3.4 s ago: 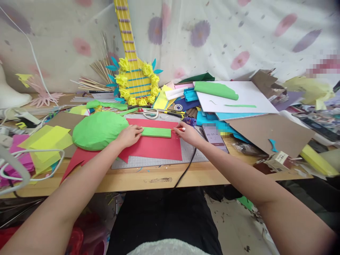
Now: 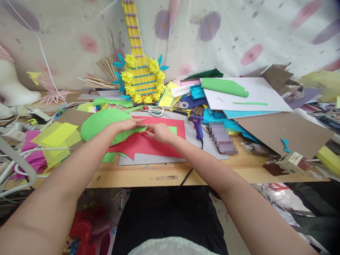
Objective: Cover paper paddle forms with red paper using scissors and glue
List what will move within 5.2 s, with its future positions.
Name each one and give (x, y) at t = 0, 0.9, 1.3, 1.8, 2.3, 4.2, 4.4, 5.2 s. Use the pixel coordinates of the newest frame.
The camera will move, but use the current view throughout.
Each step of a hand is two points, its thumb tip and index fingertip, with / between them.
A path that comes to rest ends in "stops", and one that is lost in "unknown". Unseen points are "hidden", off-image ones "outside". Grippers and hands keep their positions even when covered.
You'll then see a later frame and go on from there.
green paper paddle form: (108, 123) (108, 123) (108, 123) (112, 125) (106, 124) (115, 100) stops
red-orange pen: (147, 131) (179, 133) (188, 128) (168, 114) (165, 114) stops
left hand: (137, 127)/(147, 120) (135, 131)/(147, 127) (137, 132)/(146, 130) (137, 130)/(146, 126) (123, 112)/(130, 99) (124, 126)/(126, 117) (127, 126)/(125, 118) (127, 127)/(121, 115)
right hand: (146, 132)/(144, 130) (181, 132)/(180, 133) (189, 128)/(188, 128) (169, 129)/(165, 119) (162, 127)/(160, 114) (170, 118)/(169, 120) (170, 116)/(168, 118) (172, 114)/(170, 115)

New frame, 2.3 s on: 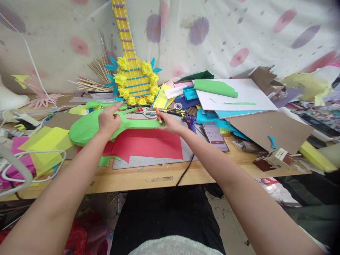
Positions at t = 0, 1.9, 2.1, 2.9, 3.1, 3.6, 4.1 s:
green paper paddle form: (99, 127) (108, 103) stops
left hand: (117, 115)/(123, 102) (119, 129)/(121, 120) (121, 129)/(119, 121) (121, 130)/(115, 118) (118, 129)/(115, 118) (124, 122)/(124, 113) (135, 127)/(134, 120)
right hand: (157, 129)/(155, 115) (165, 120)/(164, 121) (165, 117)/(163, 119) (167, 116)/(164, 117) (164, 118)/(162, 118) stops

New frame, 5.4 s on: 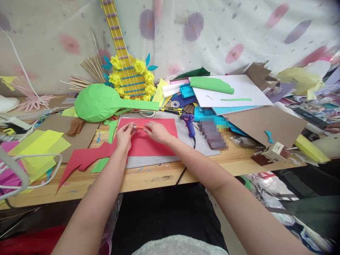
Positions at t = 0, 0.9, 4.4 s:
large red paper sheet: (149, 140) (149, 140) (128, 128)
red-orange pen: (142, 128) (162, 117) hidden
white-handled scissors: (146, 113) (146, 113) (169, 117)
left hand: (133, 121)/(133, 123) (126, 121)/(129, 119) (100, 120)/(101, 112)
right hand: (144, 129)/(143, 129) (166, 120)/(164, 120) (159, 122)/(166, 120)

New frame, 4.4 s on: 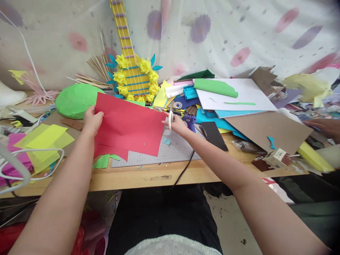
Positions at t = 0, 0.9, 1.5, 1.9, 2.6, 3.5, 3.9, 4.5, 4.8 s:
large red paper sheet: (130, 126) (139, 143) (129, 139) (131, 141) (134, 141) (138, 139) (138, 139) (138, 139) (141, 141)
white-handled scissors: (171, 118) (170, 127) (170, 134) (167, 134) (168, 133) (168, 132) stops
left hand: (103, 116)/(104, 109) (149, 123)/(150, 120) (136, 118)/(136, 118) (139, 119)/(140, 120) (142, 119)/(141, 121) (146, 118)/(145, 120) (146, 118)/(145, 120) (147, 118)/(146, 120) (150, 119)/(148, 121)

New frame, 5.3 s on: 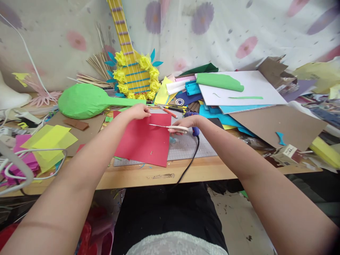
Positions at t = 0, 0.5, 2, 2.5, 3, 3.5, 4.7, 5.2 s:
white-handled scissors: (171, 127) (169, 128) (169, 127) (167, 126) (162, 125) (160, 125) (161, 125) (163, 126)
left hand: (150, 116)/(148, 118) (152, 117)/(149, 119) (151, 116)/(150, 118) (150, 116)/(150, 118) (151, 113)/(151, 114) (125, 126)/(124, 119) (128, 126)/(126, 120) (132, 127)/(129, 120)
right hand: (166, 134)/(175, 136) (163, 134)/(173, 137) (165, 134)/(176, 134) (162, 134)/(172, 134) (154, 131)/(161, 134) (154, 130)/(162, 132) (156, 130)/(163, 132) (158, 132)/(167, 131)

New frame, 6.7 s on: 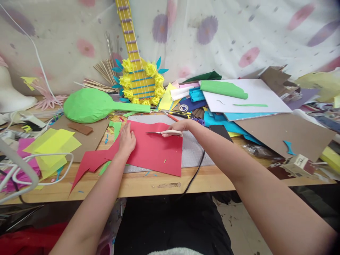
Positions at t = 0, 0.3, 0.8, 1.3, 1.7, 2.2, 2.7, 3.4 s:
white-handled scissors: (166, 132) (165, 132) (163, 133) (161, 133) (161, 133) hidden hidden (157, 132)
left hand: (131, 132)/(129, 123) (139, 138)/(127, 130) (140, 138)/(127, 130) unknown

